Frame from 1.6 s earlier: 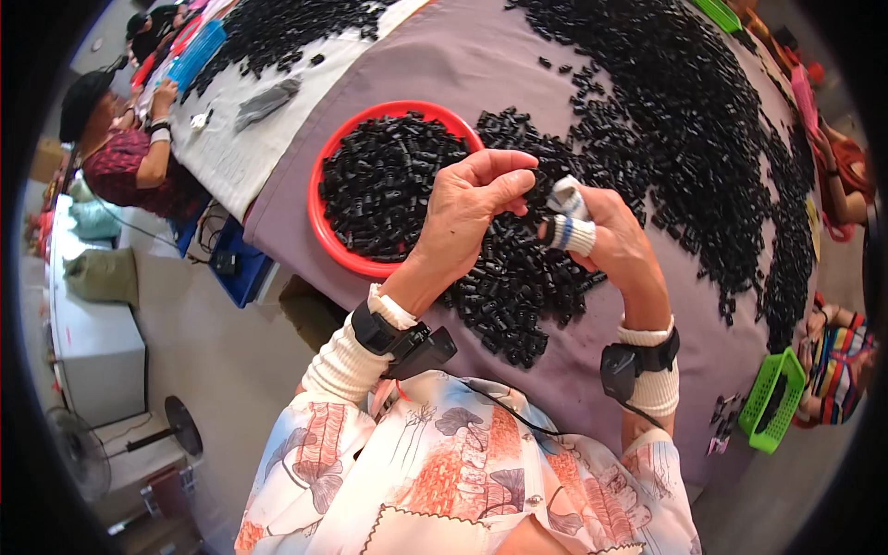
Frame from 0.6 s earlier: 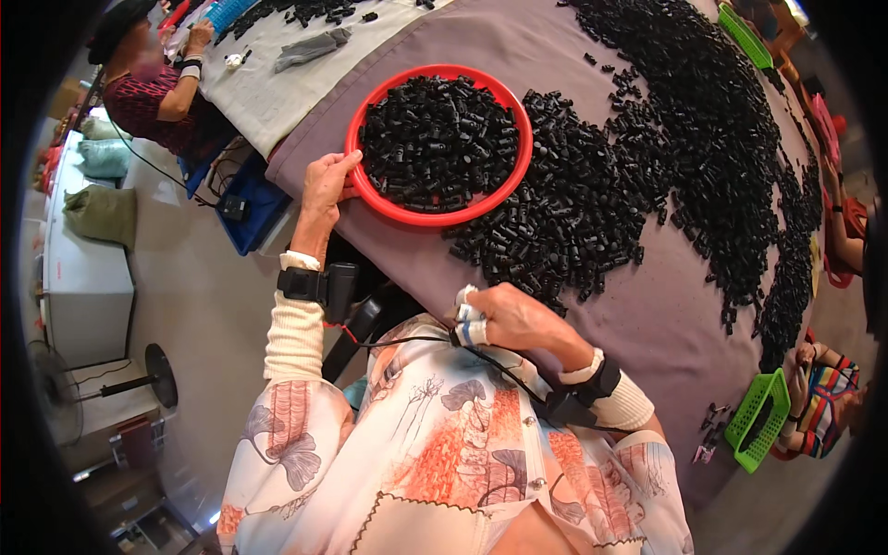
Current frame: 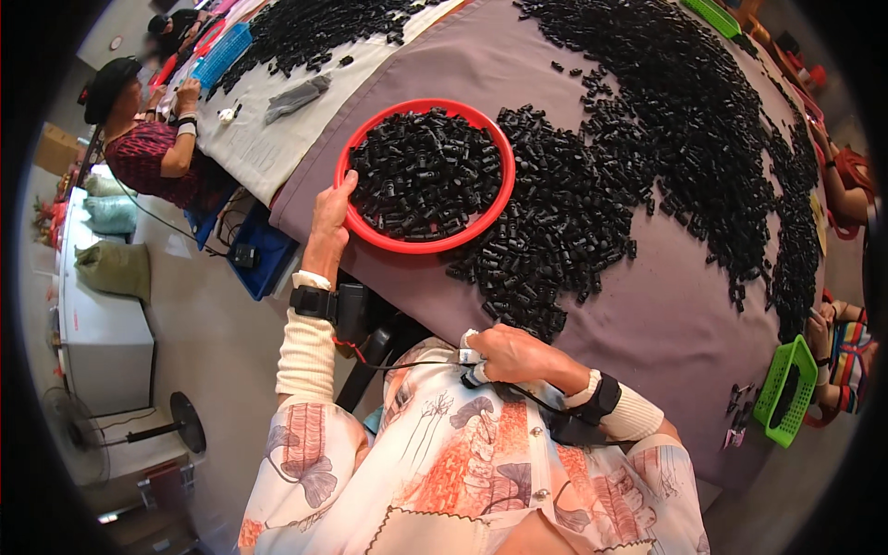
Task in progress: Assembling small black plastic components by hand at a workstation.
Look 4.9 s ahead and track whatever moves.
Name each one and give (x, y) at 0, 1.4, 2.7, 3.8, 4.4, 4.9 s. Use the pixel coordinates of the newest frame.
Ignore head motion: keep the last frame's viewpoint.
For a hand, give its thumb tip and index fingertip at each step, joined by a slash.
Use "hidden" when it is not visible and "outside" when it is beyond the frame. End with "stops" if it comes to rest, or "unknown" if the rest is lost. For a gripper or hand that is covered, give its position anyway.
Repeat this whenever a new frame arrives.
round red plastic tray: (425, 176) (275, 252) (306, 312) (287, 309) (199, 269) (402, 165)
trayful of black plastic parts: (425, 175) (271, 256) (328, 310) hidden hidden hidden
small cloth-wrapped trimming knife: (469, 344) (424, 390) (428, 401) (426, 405) (413, 408) (456, 383)
left hand: (351, 173)/(357, 176) (219, 281)/(228, 268) (272, 309)/(275, 310) (258, 291)/(257, 287) (173, 308)/(169, 302) (339, 178)/(337, 169)
right hand: (480, 368)/(479, 352) (437, 420)/(432, 409) (434, 422)/(433, 407) (431, 426)/(432, 410) (433, 418)/(419, 407) (476, 401)/(468, 391)

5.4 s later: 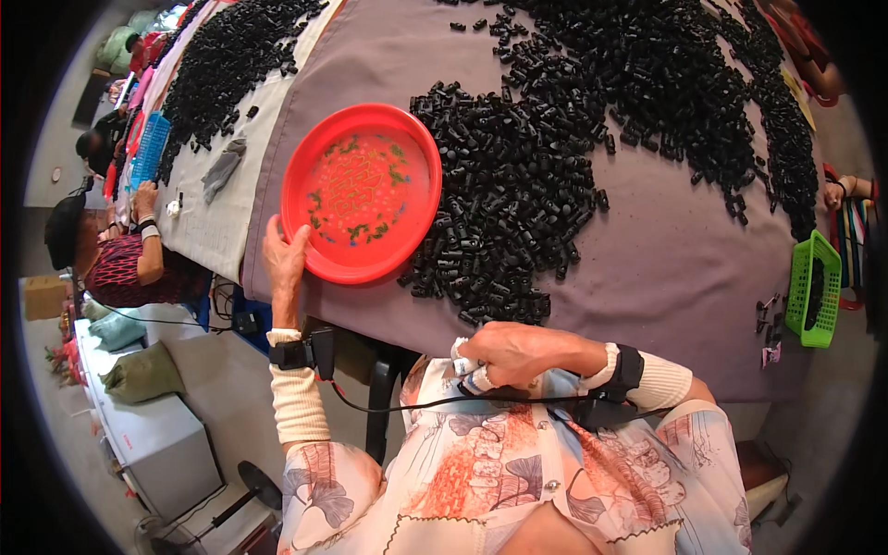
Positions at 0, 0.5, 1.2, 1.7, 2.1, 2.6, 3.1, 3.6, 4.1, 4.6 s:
small cloth-wrapped trimming knife: (463, 361) (579, 205) (568, 158) (531, 332) (527, 275) (541, 179) (521, 334) (526, 223) (631, 190) (604, 191)
small heap of black plastic parts: (502, 203) (502, 203) (502, 203) (502, 203) (510, 195) (504, 188) (509, 189) (507, 164) (510, 178) (510, 178)
left hand: (301, 226)/(283, 215) (494, 215)/(487, 189) (492, 187)/(490, 179) (433, 305)/(426, 300) (469, 271)/(462, 266) (491, 220)/(481, 215) (472, 331)/(473, 310) (491, 254)/(491, 233) (436, 290)/(422, 265) (454, 287)/(445, 261)
right hand: (478, 383)/(474, 368) (566, 234)/(563, 226) (563, 192)/(546, 177) (549, 352)/(539, 342) (536, 301)/(530, 289) (538, 210)/(530, 195) (538, 348)/(531, 340) (531, 246)/(523, 235) (627, 204)/(614, 196) (601, 216)/(581, 204)

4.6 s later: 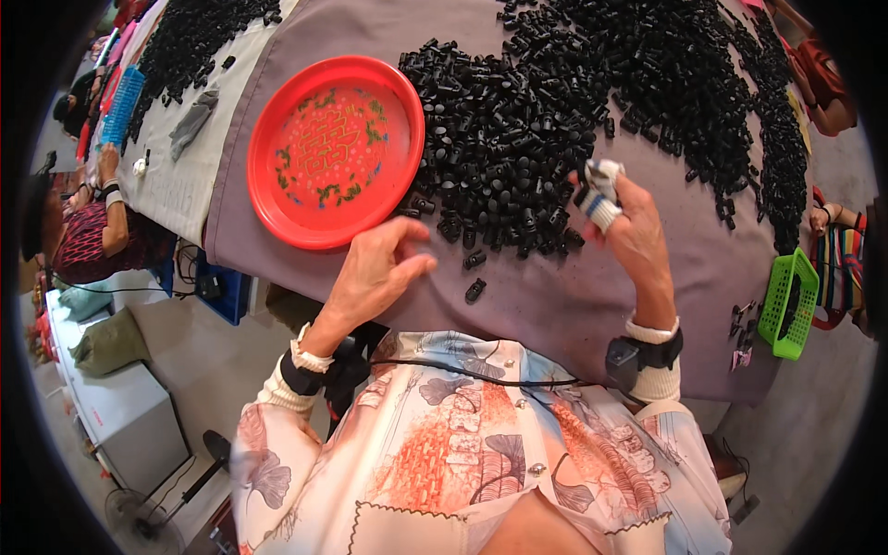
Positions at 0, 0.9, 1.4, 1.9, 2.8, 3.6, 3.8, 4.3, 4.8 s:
small cloth-wrapped trimming knife: (599, 175) (513, 196) (605, 214) (507, 245) (580, 226) (504, 170) (536, 148) (559, 127) (548, 93)
small heap of black plastic parts: (499, 153) (495, 136) (493, 150) (493, 150) (496, 147) (484, 135) (462, 143) (474, 151) (474, 151)
left hand: (429, 262)/(421, 233) (488, 224)/(483, 190) (450, 277)/(447, 247) (488, 270)/(487, 242) (488, 303)/(491, 276) (480, 231)/(476, 219) (493, 273)/(489, 258) (500, 294)/(500, 275) (498, 288)/(499, 271)
right hand: (593, 200)/(573, 185) (496, 218)/(486, 215) (596, 232)/(586, 224) (499, 262)/(493, 256) (563, 248)/(569, 225) (501, 194)/(507, 183) (524, 173)/(529, 167) (553, 154)/(549, 151) (544, 116)/(529, 116)

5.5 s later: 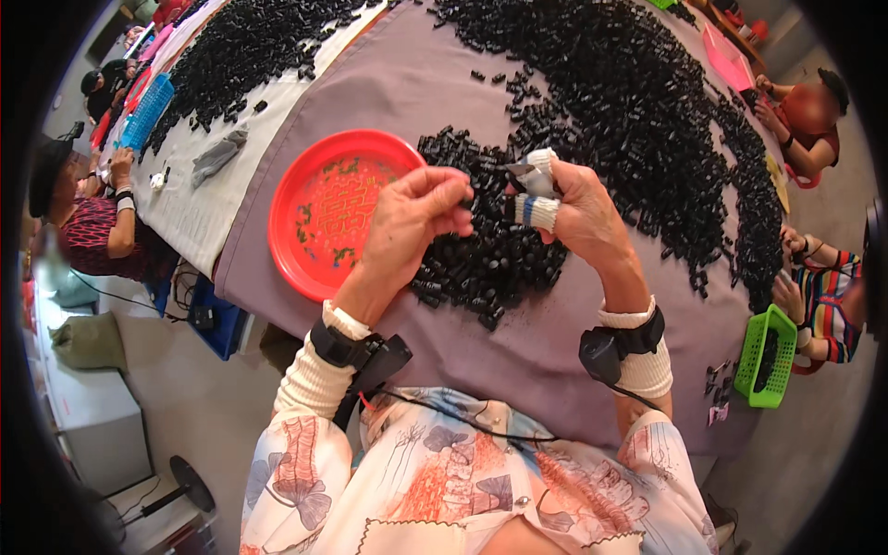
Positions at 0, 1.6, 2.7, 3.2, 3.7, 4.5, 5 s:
small cloth-wrapped trimming knife: (531, 175) (535, 122) (531, 158) (522, 170) (522, 178) (527, 182) (528, 169)
small black plastic part: (466, 203) (465, 148) (484, 171) (468, 168) (484, 182) (495, 185) (480, 185)
left hand: (459, 185)/(467, 186) (434, 136)/(473, 132) (454, 150)/(480, 155) (434, 154)/(462, 157) (448, 169)/(478, 167) (470, 173)/(491, 168) (449, 174)/(480, 165)
right hand: (520, 200)/(516, 189) (516, 145)/(500, 128) (499, 185)/(493, 154) (482, 202)/(487, 160) (479, 211)/(483, 161) (489, 210)/(491, 168) (505, 194)/(499, 178)

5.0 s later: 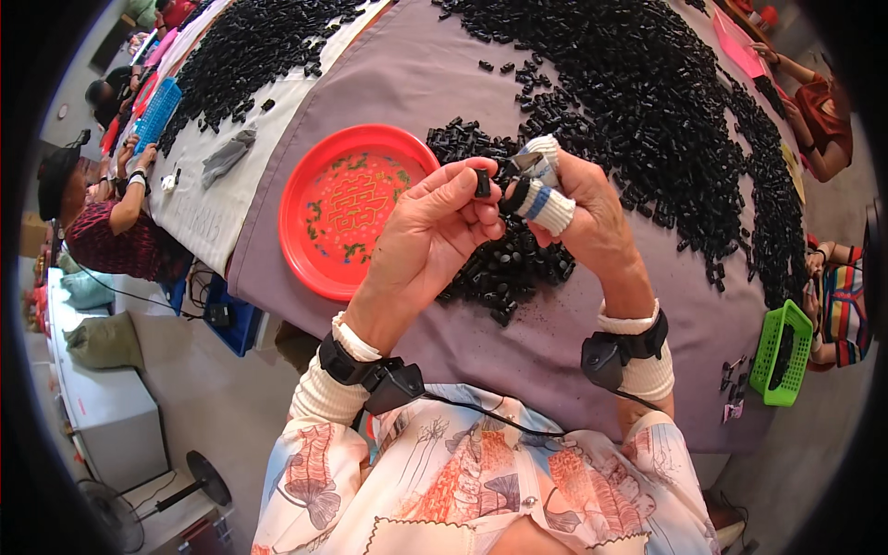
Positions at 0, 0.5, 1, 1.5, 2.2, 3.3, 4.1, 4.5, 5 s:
small cloth-wrapped trimming knife: (536, 164) (529, 174) (540, 186) (727, 308) (654, 221) (508, 186) (506, 196) (505, 202) (522, 195)
small black plastic part: (483, 183) (494, 191) (505, 200) hidden hidden hidden hidden hidden hidden
left hand: (455, 171)/(486, 161) (473, 188)/(489, 167) (503, 221)/(496, 176) (463, 241)/(464, 223) (479, 228)/(476, 216) (461, 188)/(488, 163) (470, 185)/(494, 171) (476, 187)/(496, 177) (477, 189)/(505, 177)
right hand: (512, 191)/(507, 174) (499, 212)/(509, 194) (509, 215)/(511, 192) (718, 301)/(719, 304) (648, 242)/(638, 226) (482, 231)/(506, 210) (481, 233)/(501, 211) (481, 234)/(504, 215) (492, 242)/(510, 223)

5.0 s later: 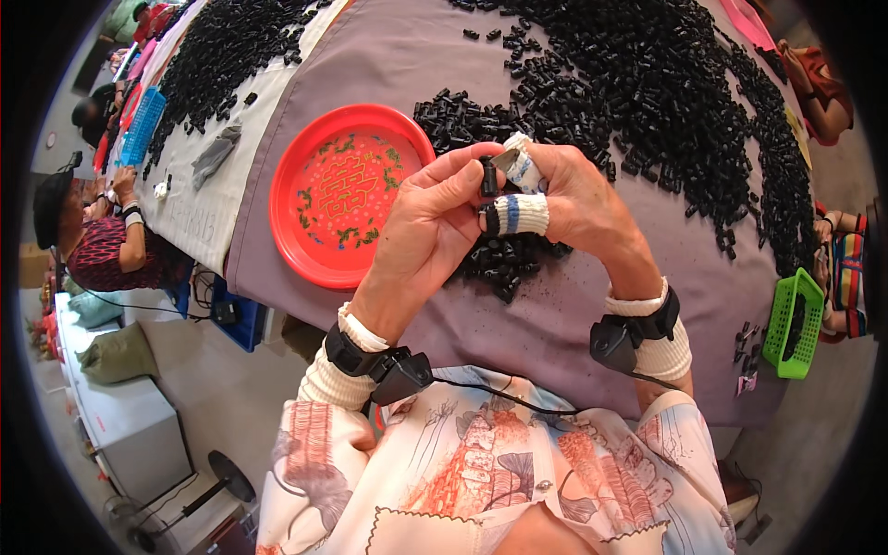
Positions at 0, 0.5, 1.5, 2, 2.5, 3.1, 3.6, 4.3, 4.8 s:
small cloth-wrapped trimming knife: (515, 164) (505, 173) (504, 167) (504, 173) (499, 178) (500, 180) (503, 175) (493, 184) (493, 183)
small black plastic part: (488, 176) (487, 187) (477, 177) (480, 187) (480, 190) (482, 194) (480, 184) (475, 193) (475, 195)
left hand: (465, 161)/(494, 146) (466, 166)/(492, 152) (473, 183)/(483, 159) (456, 172)/(484, 156) (459, 175)/(483, 157) (463, 175)/(485, 160) (462, 168)/(482, 153) (454, 175)/(477, 161) (455, 177)/(477, 162)
right hand: (485, 217)/(505, 195) (482, 219)/(505, 196) (482, 215)/(497, 194) (480, 220)/(493, 197) (477, 222)/(495, 197) (474, 223)/(490, 199) (475, 216)/(489, 206) (467, 226)/(491, 210) (468, 225)/(486, 207)

